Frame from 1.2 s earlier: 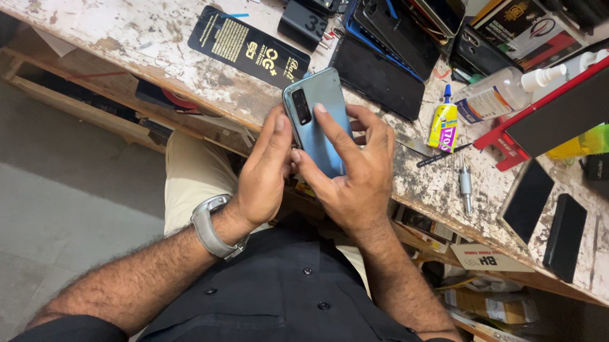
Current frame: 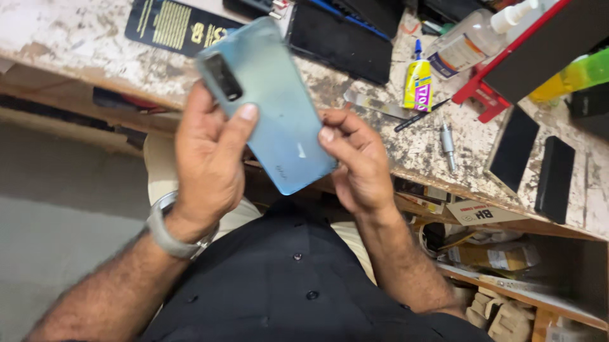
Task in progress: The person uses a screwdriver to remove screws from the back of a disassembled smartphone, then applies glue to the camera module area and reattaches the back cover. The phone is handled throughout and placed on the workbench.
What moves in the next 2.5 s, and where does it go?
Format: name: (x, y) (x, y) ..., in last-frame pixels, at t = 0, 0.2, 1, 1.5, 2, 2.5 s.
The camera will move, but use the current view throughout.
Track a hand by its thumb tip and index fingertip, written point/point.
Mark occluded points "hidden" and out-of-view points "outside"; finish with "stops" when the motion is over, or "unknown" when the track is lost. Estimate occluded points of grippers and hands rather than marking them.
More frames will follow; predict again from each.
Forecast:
light blue smartphone: (267, 106) (263, 111) (307, 165) (327, 135) (356, 101) (338, 96)
left hand: (247, 109)/(238, 75) (245, 116)/(236, 77) (289, 167)/(301, 142) (316, 121)/(322, 109) (351, 67)/(352, 58) (324, 56)/(334, 33)
right hand: (326, 137)/(319, 124) (330, 152)/(329, 141) (353, 106)/(354, 97) (381, 64)/(393, 17) (425, 15)/outside outside

